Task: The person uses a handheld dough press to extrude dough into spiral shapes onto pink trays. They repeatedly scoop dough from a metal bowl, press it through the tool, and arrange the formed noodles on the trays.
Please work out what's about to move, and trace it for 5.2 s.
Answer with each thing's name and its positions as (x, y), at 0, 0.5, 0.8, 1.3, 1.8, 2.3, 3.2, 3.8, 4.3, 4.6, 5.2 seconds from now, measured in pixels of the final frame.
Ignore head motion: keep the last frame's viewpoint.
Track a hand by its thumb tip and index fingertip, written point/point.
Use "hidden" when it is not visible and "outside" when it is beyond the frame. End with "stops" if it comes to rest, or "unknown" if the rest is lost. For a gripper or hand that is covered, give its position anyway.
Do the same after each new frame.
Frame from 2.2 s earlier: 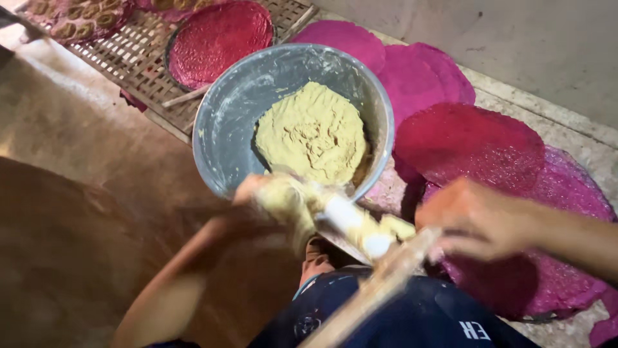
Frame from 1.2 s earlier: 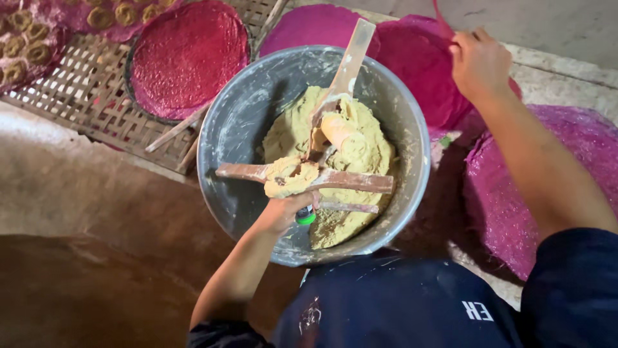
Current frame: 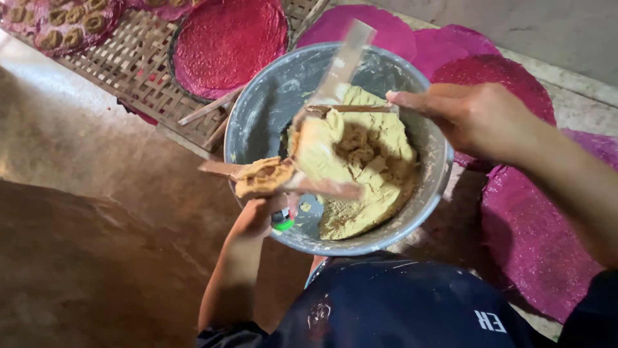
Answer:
wooden dough press: (295, 155) (332, 130) (296, 120) (300, 107) (304, 113) (313, 117) (266, 117) (277, 131) (273, 130) (277, 133) (272, 133)
flat wooden dough spatula: (352, 108) (348, 113) (385, 160) (358, 159) (365, 142) (374, 140) (427, 122) stops
left hand: (291, 197)/(296, 182) (343, 171)/(342, 156) (312, 149)/(295, 125) (309, 130)/(278, 81) (313, 130)/(304, 101) (310, 128)/(312, 107) (283, 120)/(254, 94) (298, 133)/(270, 111) (291, 133)/(264, 111) (299, 137)/(269, 113) (292, 137)/(265, 115)
right hand: (416, 130)/(388, 103) (390, 150)/(378, 132) (402, 164)/(379, 146) (383, 168)/(367, 144) (380, 166)/(366, 142) (393, 149)/(377, 132) (359, 175)/(324, 165) (337, 209)/(315, 200) (352, 206)/(324, 186) (362, 205)/(332, 185) (342, 202)/(323, 192)

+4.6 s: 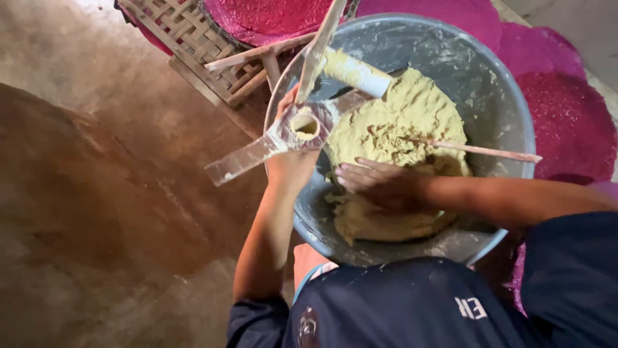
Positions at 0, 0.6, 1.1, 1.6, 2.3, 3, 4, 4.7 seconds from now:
wooden dough press: (304, 111) (299, 109) (299, 105) (306, 98) (367, 165) (384, 165) (335, 99) (317, 42)
flat wooden dough spatula: (475, 149) (475, 149) (395, 188) (380, 210) (471, 194) (518, 209) (385, 153) (386, 190)
left hand: (328, 122)/(302, 84) (319, 120)/(297, 86) (317, 113)/(298, 80) (319, 107)/(300, 71) (391, 186)/(386, 137) (400, 193)/(409, 165) (352, 116)/(350, 85) (334, 80)/(332, 66)
right hand: (366, 208)/(342, 178) (349, 202)/(331, 184) (432, 202)/(416, 191) (402, 219)/(399, 216) (492, 202)/(469, 184) (444, 209)/(442, 200) (386, 179)/(381, 144) (390, 206)/(381, 173)

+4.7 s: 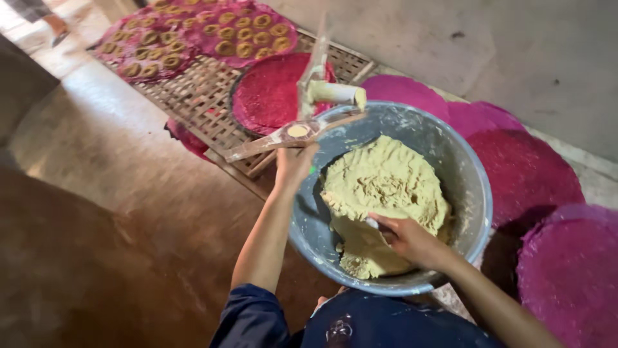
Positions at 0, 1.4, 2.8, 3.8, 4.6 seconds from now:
wooden dough press: (301, 121) (600, 258) (593, 254) (567, 242) (569, 232)
flat wooden dough spatula: (375, 224) (376, 208) stops
left hand: (317, 144)/(315, 135) (613, 288)/(610, 273) (521, 182)/(542, 190) (499, 246)/(502, 230) (507, 156)/(528, 174)
right hand: (380, 235)/(367, 209) outside/(612, 312) outside outside/(599, 291) (609, 259)/(598, 296)

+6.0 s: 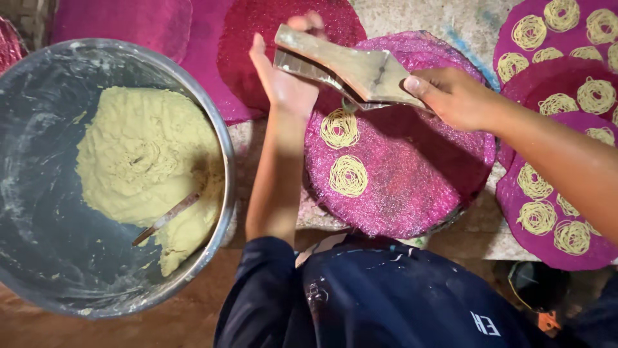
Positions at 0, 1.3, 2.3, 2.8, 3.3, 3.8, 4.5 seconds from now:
wooden dough press: (362, 77) (397, 73) (421, 45) (430, 55) (460, 29) (504, 78) (541, 101)
left hand: (262, 37)/(306, 33) (329, 20)/(336, 39) outside/(359, 7) (367, 59)/(379, 65) (367, 77)/(365, 50) (382, 92)/(401, 81) (375, 74)/(387, 64)
right hand: (408, 82)/(403, 87) (434, 75)/(440, 104) (468, 46)/(476, 75) (479, 64)/(480, 100) (499, 55)/(475, 88) (536, 122)/(484, 137) (554, 153)/(498, 155)

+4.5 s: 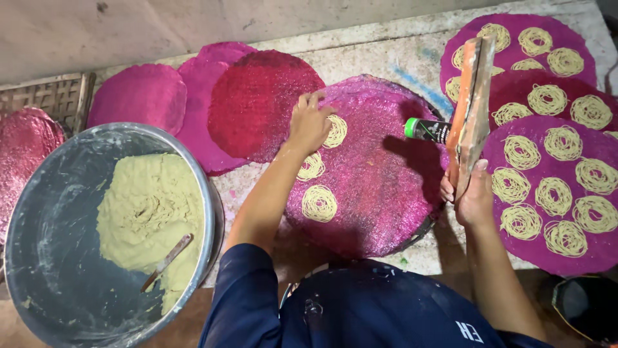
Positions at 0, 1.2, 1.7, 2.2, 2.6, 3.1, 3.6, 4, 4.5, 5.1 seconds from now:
wooden dough press: (465, 121) outside outside outside outside outside (27, 342) outside (0, 317) (52, 314)
flat wooden dough spatula: (167, 262) (167, 262) (167, 262) (167, 262) (208, 229) (200, 289) (143, 230) (103, 248) (145, 230) (173, 216)
left hand: (328, 123)/(336, 113) outside outside outside outside outside (56, 339)/(2, 321) (23, 334)/outside (31, 312)/outside (74, 314)/(34, 295)
right hand: (489, 162)/(449, 173) outside outside/(120, 339) (105, 305)/(102, 292) (134, 290)/(133, 281) (139, 329)/(131, 328) (42, 326)/(35, 320) (44, 308)/(25, 299) (104, 284)/(80, 269) (74, 310)/(77, 301)

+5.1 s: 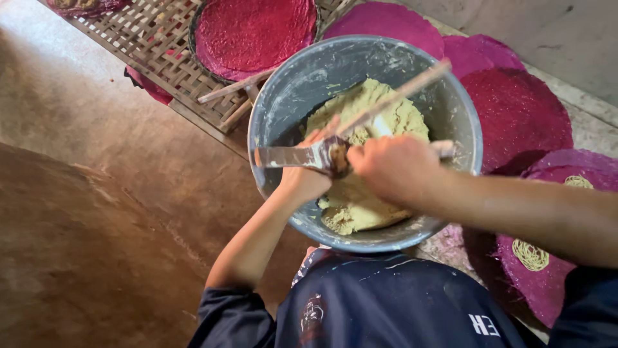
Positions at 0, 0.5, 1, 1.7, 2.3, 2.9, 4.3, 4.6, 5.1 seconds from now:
wooden dough press: (333, 150) (323, 134) (350, 141) (571, 312) outside outside (562, 209) (565, 195) (579, 202)
flat wooden dough spatula: (425, 150) (425, 148) (384, 163) (335, 181) stops
round tray with shiny pink mesh: (565, 237) (565, 237) (565, 237) (565, 237) (565, 237) (532, 231) (592, 221) stops
left hand: (341, 162)/(341, 127) (334, 156)/(328, 115) (352, 181)/(357, 164) (554, 322)/(569, 306) (515, 245)/(519, 210) (471, 174)/(474, 152) (514, 132)/(529, 138) (522, 121)/(538, 127) (531, 124)/(558, 143)
right hand: (375, 165)/(377, 159) (365, 154)/(366, 146) (421, 180)/(413, 144) outside outside/(603, 316) outside/(594, 289) (601, 250)/(571, 282) (598, 238)/(579, 273) outside/(589, 268)

